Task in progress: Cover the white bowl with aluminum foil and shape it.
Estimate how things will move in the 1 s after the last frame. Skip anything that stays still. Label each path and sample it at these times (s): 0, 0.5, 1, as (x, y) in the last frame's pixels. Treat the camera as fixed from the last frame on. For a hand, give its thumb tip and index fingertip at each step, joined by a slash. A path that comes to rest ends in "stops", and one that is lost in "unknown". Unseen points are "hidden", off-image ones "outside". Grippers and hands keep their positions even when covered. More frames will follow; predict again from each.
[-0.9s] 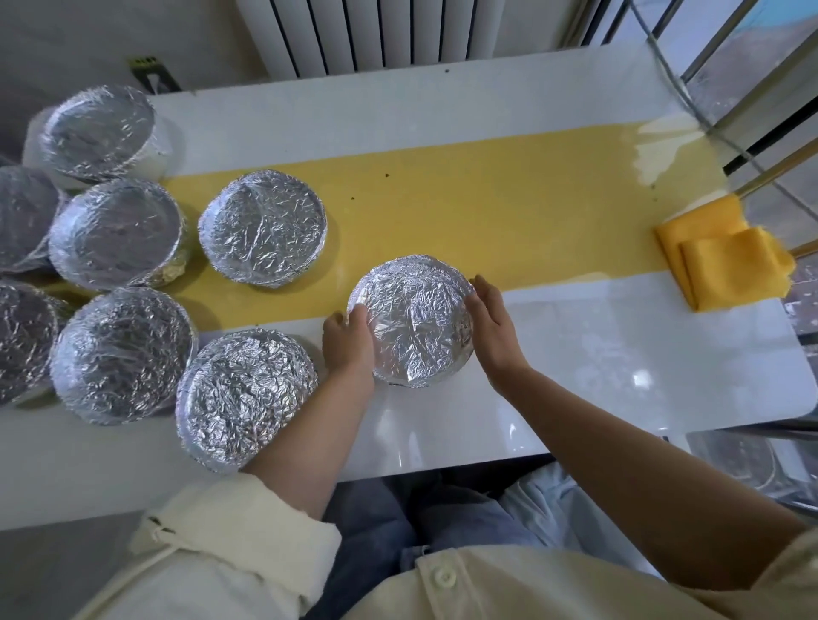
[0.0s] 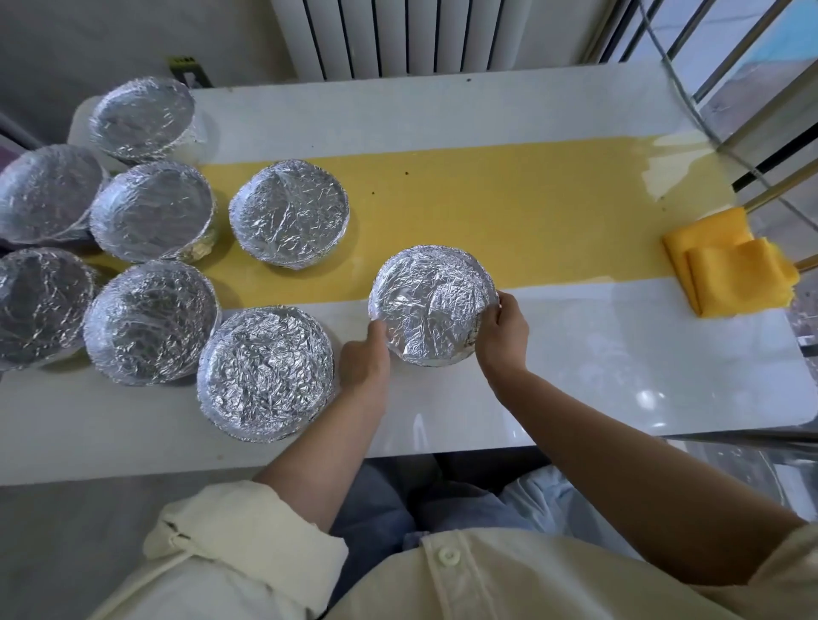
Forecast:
left hand: (379, 318)/(388, 352) (391, 333)/(399, 358) (385, 345)/(401, 353)

